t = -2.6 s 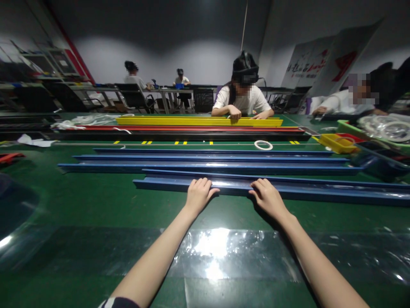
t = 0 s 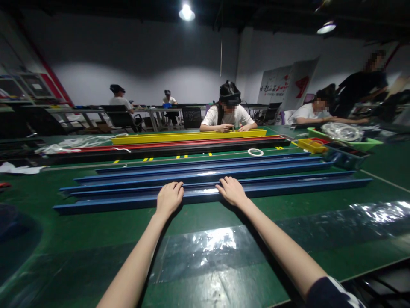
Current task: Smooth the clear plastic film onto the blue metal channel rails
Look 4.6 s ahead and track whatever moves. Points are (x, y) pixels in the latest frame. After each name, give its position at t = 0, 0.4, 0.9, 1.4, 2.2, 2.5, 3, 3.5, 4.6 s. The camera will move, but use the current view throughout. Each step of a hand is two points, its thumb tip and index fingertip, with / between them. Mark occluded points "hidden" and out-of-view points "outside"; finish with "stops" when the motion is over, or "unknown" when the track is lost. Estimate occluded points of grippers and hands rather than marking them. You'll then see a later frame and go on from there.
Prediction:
blue metal channel rail: (221, 192) (217, 191) (213, 192) (214, 189) (219, 184) (220, 182) (220, 180) (219, 181) (212, 184)
left hand: (182, 188)/(183, 184) (180, 188)/(182, 184) (165, 191)/(168, 186) (168, 186)/(168, 177) (170, 182)/(170, 173) (170, 181)/(170, 174) (167, 179)/(170, 174) (171, 179)/(172, 170) (187, 166)/(182, 161)
right hand: (217, 186)/(221, 183) (235, 183)/(239, 184) (220, 185)/(224, 184) (219, 182)/(221, 172) (218, 178)/(220, 169) (218, 178)/(221, 170) (216, 177)/(220, 172) (218, 168)/(218, 164) (206, 164)/(211, 160)

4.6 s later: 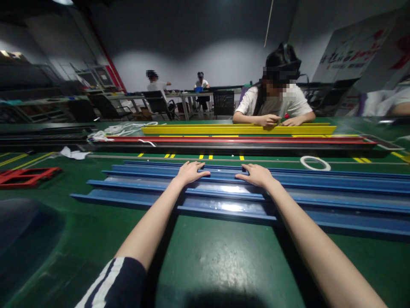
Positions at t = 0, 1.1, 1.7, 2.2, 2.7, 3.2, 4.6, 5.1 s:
blue metal channel rail: (242, 208) (242, 208) (255, 210) (268, 212) (266, 215) (260, 214) (246, 210) (243, 207)
blue metal channel rail: (247, 188) (247, 188) (247, 188) (269, 202) (267, 203) (261, 202) (251, 200) (249, 196)
blue metal channel rail: (247, 173) (236, 173) (257, 231) (273, 259) (267, 258) (257, 251) (235, 224) (234, 225)
left hand: (210, 173)/(205, 164) (209, 184)/(202, 157) (230, 243)/(214, 202) (240, 269)/(224, 222) (230, 261)/(218, 223) (213, 245)/(208, 213) (170, 216)/(170, 192) (151, 216)/(149, 191)
right hand: (236, 175)/(243, 168) (252, 184)/(262, 161) (287, 234)/(298, 204) (299, 265)/(310, 234) (284, 265)/(293, 237) (261, 251)/(260, 215) (203, 227)/(214, 196) (181, 232)/(196, 200)

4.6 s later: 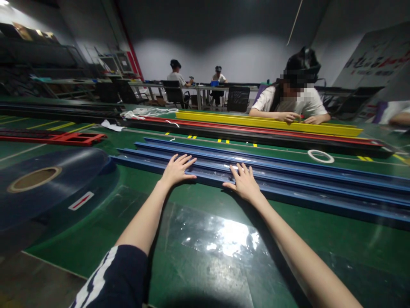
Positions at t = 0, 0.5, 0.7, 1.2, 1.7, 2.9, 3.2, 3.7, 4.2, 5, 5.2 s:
clear plastic film strip: (247, 245) (247, 245) (247, 245) (247, 245) (259, 241) (260, 241) (258, 218) (252, 199) (252, 183) stops
left hand: (195, 176)/(197, 160) (182, 174)/(181, 156) (181, 175)/(180, 157) (228, 183)/(230, 171) (254, 220)/(243, 212) (231, 218)/(228, 211) (223, 201)/(217, 198) (194, 173)/(183, 174) (185, 147)/(175, 147) (240, 192)/(244, 178) (241, 190)/(242, 177)
right hand: (222, 184)/(231, 166) (206, 185)/(217, 167) (206, 185)/(218, 167) (257, 194)/(250, 189) (282, 233)/(285, 229) (302, 240)/(302, 238) (318, 228)/(311, 228) (339, 206)/(328, 201) (314, 198)/(312, 186) (307, 211)/(314, 190) (303, 210)/(310, 189)

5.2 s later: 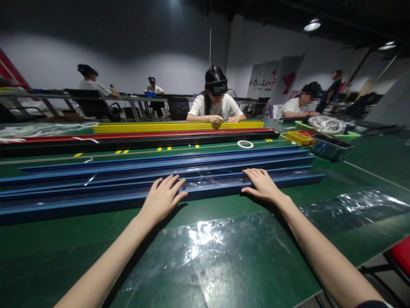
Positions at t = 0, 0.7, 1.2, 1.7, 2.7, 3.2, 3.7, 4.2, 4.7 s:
blue metal channel rail: (190, 190) (161, 197) (160, 198) (165, 198) (173, 194) (171, 195) (175, 194) stops
clear plastic film strip: (193, 183) (166, 190) (165, 191) (171, 190) (180, 185) (179, 187) (180, 187) stops
left hand: (186, 193)/(185, 180) (192, 197)/(192, 181) (191, 197)/(192, 183) (190, 197)/(187, 185) (220, 195)/(215, 185) (225, 199)/(226, 186) (223, 198)/(225, 185) (223, 198)/(225, 185) (237, 195)/(237, 182)
right hand: (241, 190)/(242, 171) (194, 198)/(200, 177) (197, 200)/(200, 176) (249, 189)/(247, 174) (266, 188)/(263, 175) (267, 187)/(263, 176) (268, 188)/(263, 178) (273, 185)/(270, 178) (280, 181)/(276, 176)

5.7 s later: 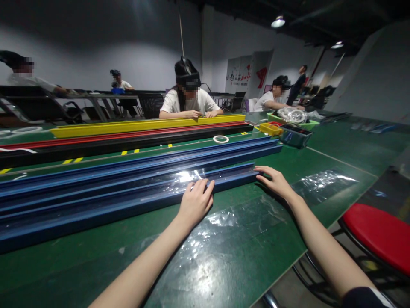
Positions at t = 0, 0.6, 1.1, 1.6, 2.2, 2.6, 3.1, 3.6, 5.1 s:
blue metal channel rail: (138, 204) (140, 202) (139, 202) (139, 202) (140, 202) (140, 201) (140, 202) (140, 202) (111, 212)
clear plastic film strip: (141, 197) (143, 196) (142, 196) (142, 196) (143, 196) (143, 196) (143, 196) (143, 196) (113, 205)
left hand: (211, 194)/(214, 182) (208, 189)/(206, 185) (207, 190)/(204, 188) (208, 192)/(204, 189) (208, 192)/(203, 190) (208, 192)/(202, 191) (208, 191)/(202, 191) (207, 191)/(202, 189) (175, 201)/(171, 197)
right hand: (258, 177)/(254, 171) (261, 171)/(255, 170) (260, 171)/(256, 172) (260, 171)/(255, 171) (260, 171)/(257, 174) (260, 171)/(263, 176) (260, 172)/(257, 173) (259, 172)/(258, 172) (250, 174)/(245, 169)

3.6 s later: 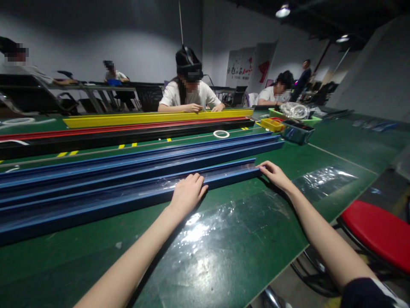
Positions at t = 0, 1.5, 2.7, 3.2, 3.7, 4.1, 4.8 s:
blue metal channel rail: (138, 197) (107, 206) (112, 206) (113, 205) (113, 206) (138, 199) (151, 197)
clear plastic film strip: (141, 191) (109, 200) (113, 200) (115, 200) (115, 200) (138, 194) (151, 192)
left hand: (206, 186)/(201, 185) (174, 196)/(170, 192) (175, 196)/(169, 195) (175, 196)/(170, 194) (173, 197)/(167, 188) (172, 197)/(166, 188) (173, 196)/(166, 192)
right hand: (260, 168)/(258, 168) (251, 170)/(246, 165) (205, 188)/(207, 181) (206, 186)/(208, 182) (208, 184)/(211, 183) (228, 178)/(232, 177) (220, 182)/(221, 178)

